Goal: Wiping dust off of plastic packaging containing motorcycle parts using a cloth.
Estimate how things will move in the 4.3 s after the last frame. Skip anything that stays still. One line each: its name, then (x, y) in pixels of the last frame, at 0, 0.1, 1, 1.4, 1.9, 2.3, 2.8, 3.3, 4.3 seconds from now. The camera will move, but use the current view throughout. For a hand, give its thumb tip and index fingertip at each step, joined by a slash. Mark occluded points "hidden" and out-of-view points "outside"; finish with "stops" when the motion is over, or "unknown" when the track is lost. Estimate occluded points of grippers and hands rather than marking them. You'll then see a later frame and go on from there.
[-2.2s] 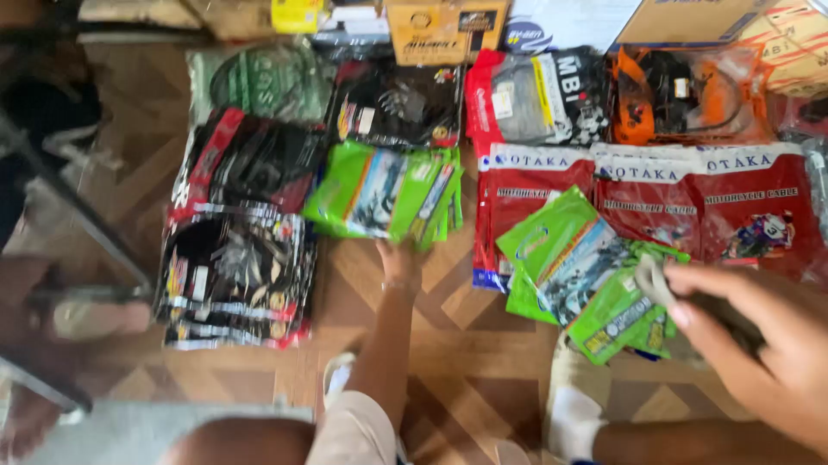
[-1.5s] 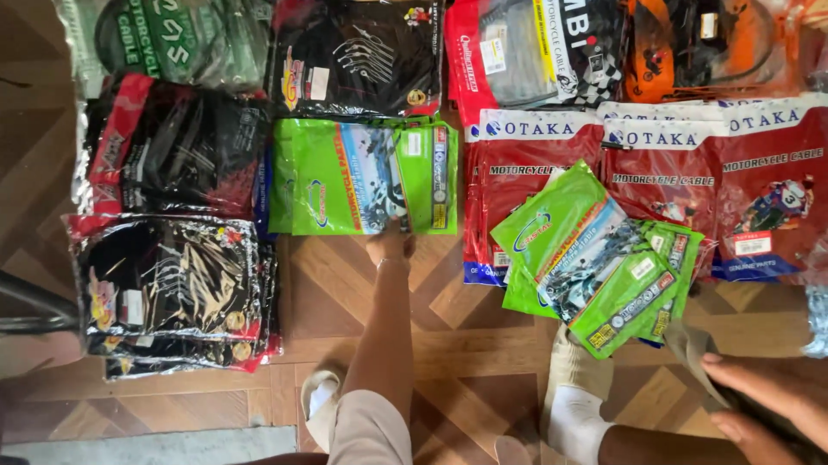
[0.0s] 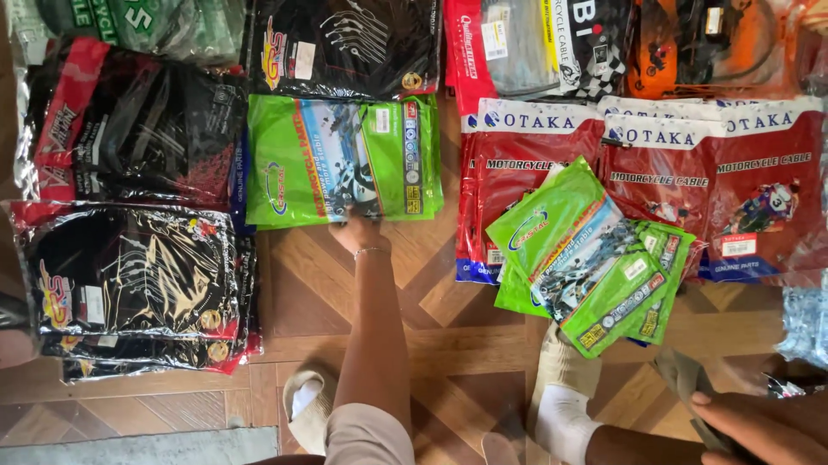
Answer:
grey cloth: (688, 384) (684, 381) (701, 387) (749, 464) outside outside outside outside outside
green motorcycle parts packet: (340, 160) (343, 162) (349, 177) stops
green motorcycle parts packet: (580, 257) (580, 257) (580, 257) (580, 257) (569, 256) (723, 431) outside (801, 450) outside
left hand: (352, 203)/(343, 198) (360, 208)/(340, 204) (349, 219)/(361, 213) (502, 247)/(487, 238) (521, 221)/(522, 206) (592, 283)/(618, 271) outside outside outside
right hand: (702, 444)/(705, 397) (699, 445)/(701, 393) (720, 457)/(726, 416) outside outside outside outside outside outside

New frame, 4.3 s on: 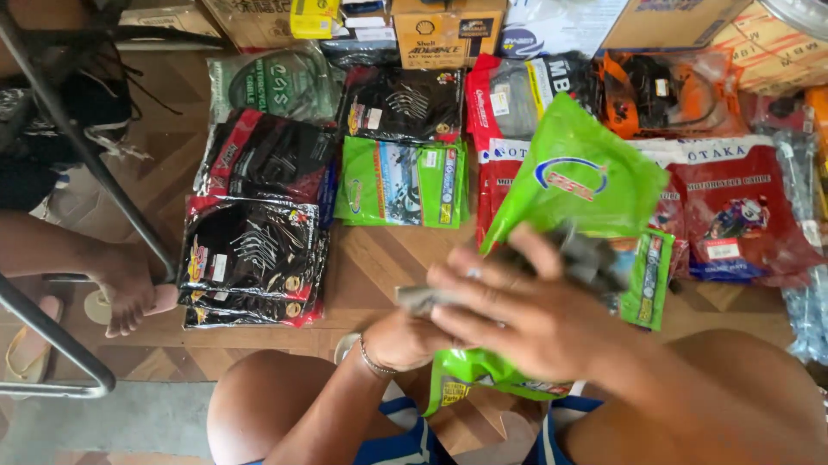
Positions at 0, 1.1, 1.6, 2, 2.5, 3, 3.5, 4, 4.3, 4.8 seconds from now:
grey cloth: (543, 265) hidden (609, 246) (567, 339) (672, 192) (432, 367) (653, 140) (432, 314) (474, 310) (533, 270)
green motorcycle parts packet: (550, 245) (458, 237) (584, 158) (464, 183) (475, 214) (511, 214) (534, 286) (445, 241) (394, 191) (406, 252)
left hand: (473, 338)/(491, 293) (427, 256)/(425, 200) (461, 272)/(481, 270) (402, 222)/(394, 189) (435, 241)/(447, 222) (427, 249)/(467, 250) (484, 299)/(512, 265) (398, 225)/(432, 223) (325, 203)/(362, 186) (353, 218)/(373, 203)
right hand: (473, 338)/(434, 313) (480, 310)/(489, 229) (612, 194)/(614, 156) (557, 260)/(549, 232) (793, 195)/(746, 111) (457, 392)/(428, 350) (635, 161)/(654, 119) (458, 357)/(433, 333) (494, 323)/(475, 311) (504, 328)/(490, 246)

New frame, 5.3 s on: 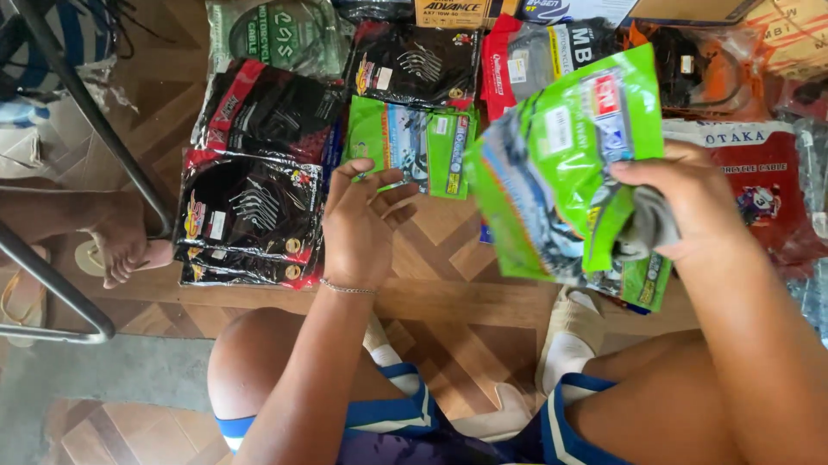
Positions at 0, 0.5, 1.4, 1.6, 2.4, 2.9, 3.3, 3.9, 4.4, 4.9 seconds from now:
grey cloth: (649, 222) (701, 218) (508, 130) (493, 175) (471, 192) (527, 198) (559, 294) (544, 275) (589, 238) (532, 327)
green motorcycle parts packet: (569, 168) (551, 157) (374, 81) (345, 74) (406, 120) (407, 139) stops
green motorcycle parts packet: (627, 280) (627, 280) (627, 280) (627, 280) (627, 280) (627, 280) (627, 280) (588, 242) (614, 223) (564, 134)
left hand: (368, 179)/(366, 163) (478, 237)/(484, 229) (279, 120)/(289, 108) (272, 116)/(284, 105) (305, 117)/(319, 107) (302, 106)/(316, 97) (327, 112)/(343, 110) (339, 143)/(350, 135) (378, 166)/(386, 159) (447, 224)/(443, 178)
right hand: (622, 169)/(610, 157) (691, 148)/(682, 134) (491, 107)/(486, 90) (496, 148)/(497, 142) (472, 171)/(472, 168) (525, 172)/(532, 168) (583, 272)/(569, 273) (564, 260)/(557, 257) (620, 220)/(604, 215) (525, 251)/(528, 219)

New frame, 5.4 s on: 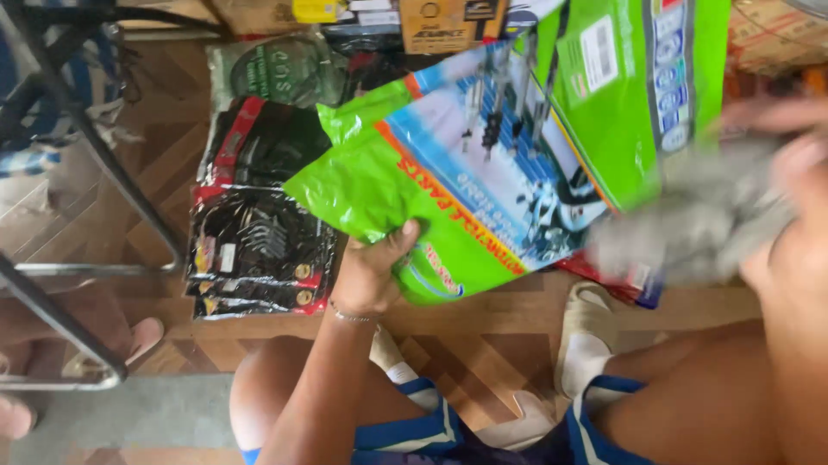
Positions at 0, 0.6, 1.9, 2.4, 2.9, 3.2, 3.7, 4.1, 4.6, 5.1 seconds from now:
grey cloth: (692, 213) (489, 319) (664, 186) (694, 209) (755, 179) (705, 222) (636, 282) (519, 300) (635, 328) (532, 270)
green motorcycle parts packet: (511, 168) (627, 240) (544, 210) (567, 214) (721, 73) (498, 243) (560, 296) (568, 287) (477, 252) (448, 226)
green motorcycle parts packet: (375, 110) (545, 171) (467, 135) (475, 114) (504, 259) (410, 305) (451, 348) (469, 357) (413, 318) (393, 271)
left hand: (412, 226)/(407, 200) (468, 275)/(482, 255) (438, 239)/(443, 216) (387, 207)/(411, 201) (401, 203)/(399, 176) (320, 216)/(368, 204) (457, 266)/(470, 259) (468, 263)/(490, 261) (351, 210)/(380, 224) (332, 184)/(361, 178)
right hand: (796, 155)/(759, 145) (487, 306)/(477, 265) (654, 176)/(692, 123) (694, 178)/(698, 148) (688, 226)/(693, 211) (605, 283)/(602, 277) (621, 225)/(615, 179) (471, 393)/(464, 311) (592, 242)/(548, 228) (556, 278)/(525, 254)

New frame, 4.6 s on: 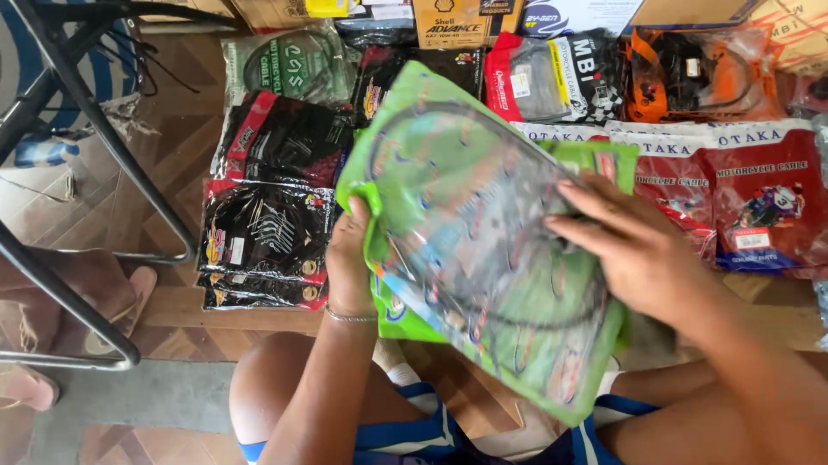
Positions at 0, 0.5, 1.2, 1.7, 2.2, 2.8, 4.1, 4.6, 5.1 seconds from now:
grey cloth: (640, 329) (537, 265) (669, 250) (494, 156) (470, 201) (468, 210) (446, 222) (521, 166) (514, 186)
green motorcycle parts packet: (481, 245) (355, 222) (537, 189) (384, 77) (393, 97) (389, 93) (397, 131) stops
green motorcycle parts packet: (414, 310) (395, 262) (264, 164) (269, 141) (295, 127) (298, 129) (298, 132) (425, 171) (485, 239)
left hand: (354, 198)/(383, 214) (334, 171)/(365, 167) (287, 166)/(255, 138) (259, 156)/(229, 138) (272, 137)/(249, 123) (271, 141)/(250, 127) (288, 161)/(210, 121) (395, 231)/(386, 167) (416, 274)/(440, 217)
right hand: (601, 239)/(555, 223) (562, 275)/(531, 249) (617, 193)/(617, 165) (487, 107)/(486, 92) (469, 164)/(483, 155) (456, 177)/(483, 146) (444, 191)/(440, 192) (574, 177)/(553, 139) (481, 204)/(496, 143)

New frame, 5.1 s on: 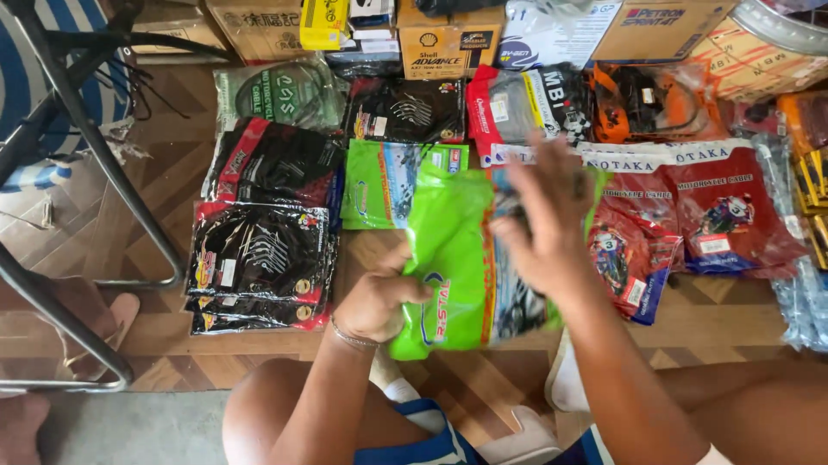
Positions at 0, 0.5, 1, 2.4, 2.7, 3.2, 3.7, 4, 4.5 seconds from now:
grey cloth: (520, 207) (484, 259) (615, 175) (510, 224) (450, 265) (497, 260) (526, 257) (529, 256) (506, 183)
green motorcycle parts packet: (492, 258) (464, 175) (517, 270) (444, 335) (407, 286) (359, 254) (452, 171) (492, 219) (448, 146)
left hand: (426, 295)/(447, 238) (446, 246)/(449, 204) (489, 311)/(512, 277) (421, 299)/(437, 246) (350, 256)/(369, 212) (256, 203)/(264, 175) (282, 200)/(261, 171) (285, 187)/(282, 173) (281, 176)/(280, 164)
right hand: (489, 224)/(502, 167) (487, 273)/(503, 225) (619, 179)/(638, 141) (510, 236)/(526, 187) (413, 326)/(405, 274) (479, 257)/(470, 222) (524, 212)/(524, 206) (517, 218)/(515, 215) (493, 144)/(488, 139)

